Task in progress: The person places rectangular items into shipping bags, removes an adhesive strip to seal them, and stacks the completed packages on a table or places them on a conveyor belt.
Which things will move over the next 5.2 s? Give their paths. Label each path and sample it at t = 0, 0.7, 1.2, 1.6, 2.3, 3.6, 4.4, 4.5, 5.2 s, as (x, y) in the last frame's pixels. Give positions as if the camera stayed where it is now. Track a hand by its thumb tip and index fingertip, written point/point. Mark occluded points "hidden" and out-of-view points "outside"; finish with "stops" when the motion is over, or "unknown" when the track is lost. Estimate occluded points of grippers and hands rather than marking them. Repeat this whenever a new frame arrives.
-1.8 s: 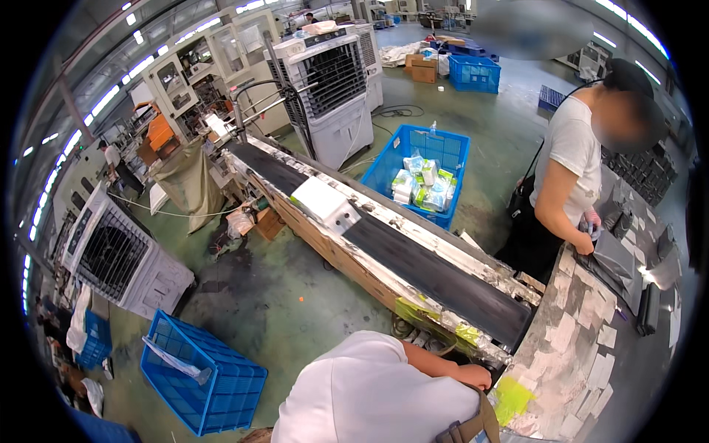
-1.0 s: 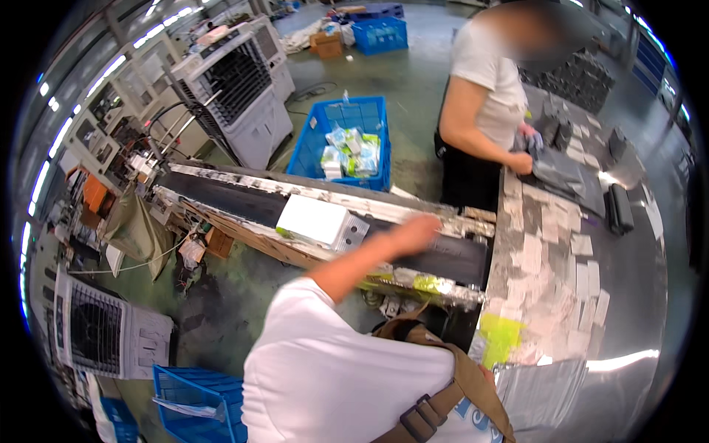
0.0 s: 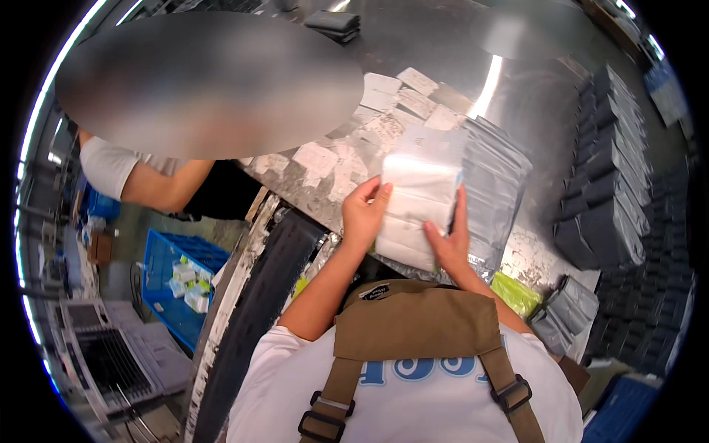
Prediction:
white tissue pack: (418, 206) (453, 269) (458, 260) (458, 260) hidden hidden hidden hidden hidden
gray plastic shipping bag: (492, 194) (487, 181) (492, 177) (479, 183) (485, 198) (481, 193) (476, 187) (474, 185) (477, 205)
left hand: (388, 186)/(387, 181) (444, 217)/(446, 216) (450, 212)/(451, 207) (437, 220)/(437, 212) (432, 236)/(425, 233) (429, 231)/(427, 237) (441, 223)/(441, 231) (441, 223)/(441, 231) (429, 234)/(429, 243)
right hand: (427, 224)/(462, 186) (465, 284)/(477, 269) (497, 247)/(499, 245) (491, 246)/(493, 246) (486, 270)/(489, 270) (433, 248)/(437, 242) (432, 243)/(439, 241) (432, 242)/(440, 241) (492, 306)/(493, 308)

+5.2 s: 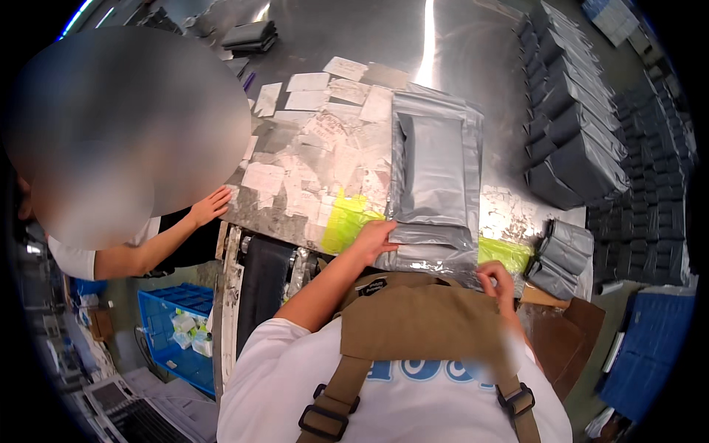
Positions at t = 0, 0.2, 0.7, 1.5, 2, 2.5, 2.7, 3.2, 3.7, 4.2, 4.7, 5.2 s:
gray plastic shipping bag: (434, 177) (436, 178) (433, 164) (430, 147) (542, 174) (559, 193) (555, 178) hidden hidden hidden (565, 188) (565, 188)
white tissue pack: hidden hidden hidden hidden hidden hidden hidden outside outside (238, 392) (218, 227) (456, 214)
left hand: (396, 220)/(399, 228) (394, 227)/(396, 234) (386, 230)/(401, 225) (395, 174)/(394, 159) (459, 229)/(464, 193) (432, 235)/(434, 223) (433, 231)/(432, 219) (385, 230)/(384, 223) (238, 375)/(226, 366) (245, 368)/(235, 367) (223, 202)/(222, 200) (423, 183)/(422, 182)
right hand: (481, 274)/(484, 275) (529, 343)/(530, 343) (470, 240)/(463, 235) (447, 166)/(456, 159) (554, 204)/(570, 166) (563, 209)/(573, 174) (567, 196)/(575, 161) (547, 185)/(563, 163) (456, 210)/(449, 200) (426, 234)/(420, 229) (398, 230)/(392, 193) (471, 217)/(490, 196)

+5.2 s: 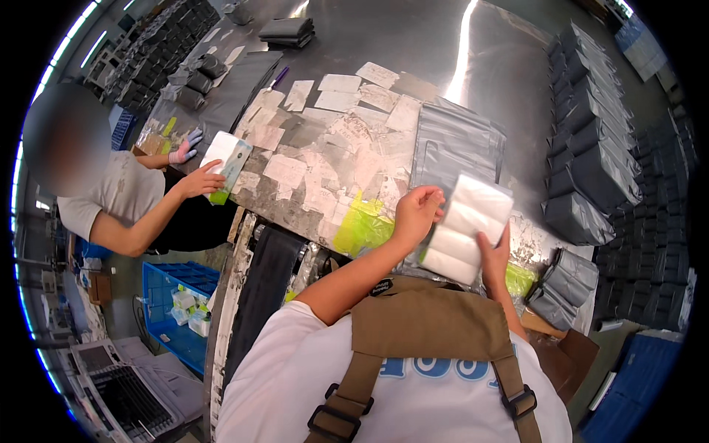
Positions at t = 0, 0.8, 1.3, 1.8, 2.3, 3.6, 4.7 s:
white tissue pack: (468, 229) (483, 245) (468, 241) (468, 241) (468, 241) (468, 241) hidden
gray plastic shipping bag: (456, 155) (456, 165) (458, 165) (460, 169) (457, 166) (462, 165) (457, 178)
left hand: (440, 195)/(439, 195) (429, 224)/(433, 217) (429, 216)/(432, 211) (424, 222)/(426, 216) (422, 220)/(422, 211) (425, 219)/(429, 203) (418, 224)/(406, 216)
right hand: (482, 235)/(503, 218) (483, 265)/(499, 246) (484, 237)/(485, 231) (488, 242)/(489, 232) (479, 240)/(482, 237) (482, 244)/(490, 232) (469, 252)/(473, 243)

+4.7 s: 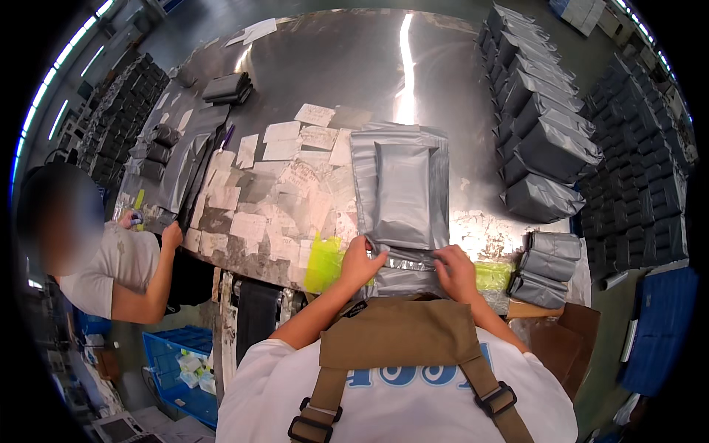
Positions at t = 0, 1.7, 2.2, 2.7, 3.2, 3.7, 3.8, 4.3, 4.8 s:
gray plastic shipping bag: (405, 197) (407, 208) (403, 200) (401, 202) (406, 199) (396, 194) (400, 188) (506, 188) (563, 171)
gray plastic shipping bag: hidden hidden hidden hidden (409, 268) (409, 268) (409, 268) (382, 224) (411, 195)
left hand: (381, 249)/(368, 245) (365, 262)/(369, 259) (364, 259)/(376, 253) (362, 258)/(376, 252) (366, 225)/(369, 234) (369, 218)/(370, 201) (372, 215)/(373, 195) (406, 229)/(399, 206) (427, 210)/(423, 185)
right hand: (435, 264)/(436, 254) (527, 348)/(532, 342) (501, 274)/(505, 275) (477, 282)/(466, 273) (446, 225)/(445, 232) (423, 196)/(428, 190) (436, 191)/(438, 181) (522, 210)/(535, 177) (589, 185)/(585, 154)

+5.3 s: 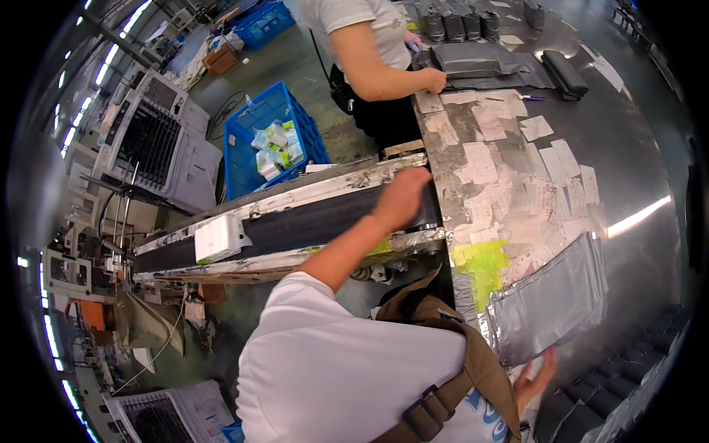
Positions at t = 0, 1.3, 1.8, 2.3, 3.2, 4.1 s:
white tissue pack: (219, 238) (581, 260) (532, 372) (520, 370) (503, 346) (503, 346)
gray plastic shipping bag: (545, 305) (545, 305) (545, 305) (565, 297) stops
left hand: (410, 191)/(423, 177) (547, 232)/(540, 216) (519, 314)/(525, 312) (518, 308)/(520, 307) (526, 306)/(530, 304) (514, 301)/(513, 298)
right hand: (537, 364)/(552, 352) (523, 290)/(567, 283) (515, 392)/(530, 388) (504, 391)/(520, 383) (540, 353)/(543, 353) (530, 352)/(529, 353)

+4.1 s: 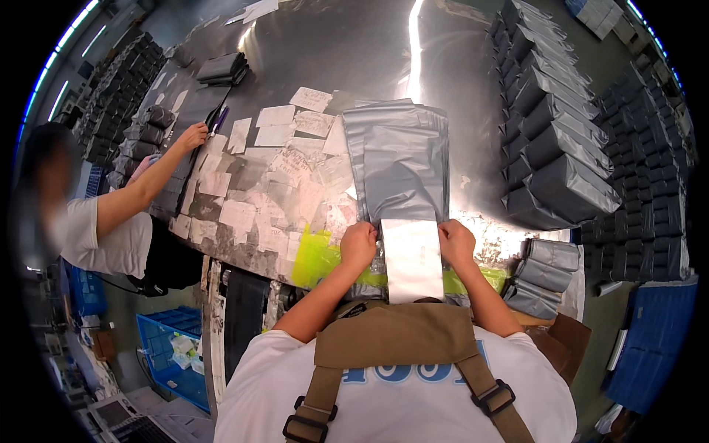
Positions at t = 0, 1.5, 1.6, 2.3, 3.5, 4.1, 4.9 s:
gray plastic shipping bag: (399, 168) (395, 189) (394, 190) (405, 201) (386, 206) (393, 204) (391, 212)
left hand: (375, 232)/(372, 232) (370, 251)/(372, 241) (370, 248)/(371, 237) (372, 259)/(371, 253) (362, 248)/(364, 255) (355, 254)/(369, 246) (349, 247)/(362, 240)
right hand: (438, 228)/(440, 229) (431, 243)/(431, 242) (432, 244)/(433, 243) (439, 253)/(439, 259) (426, 300)/(430, 298) (441, 261)/(429, 253) (439, 271)/(440, 268)

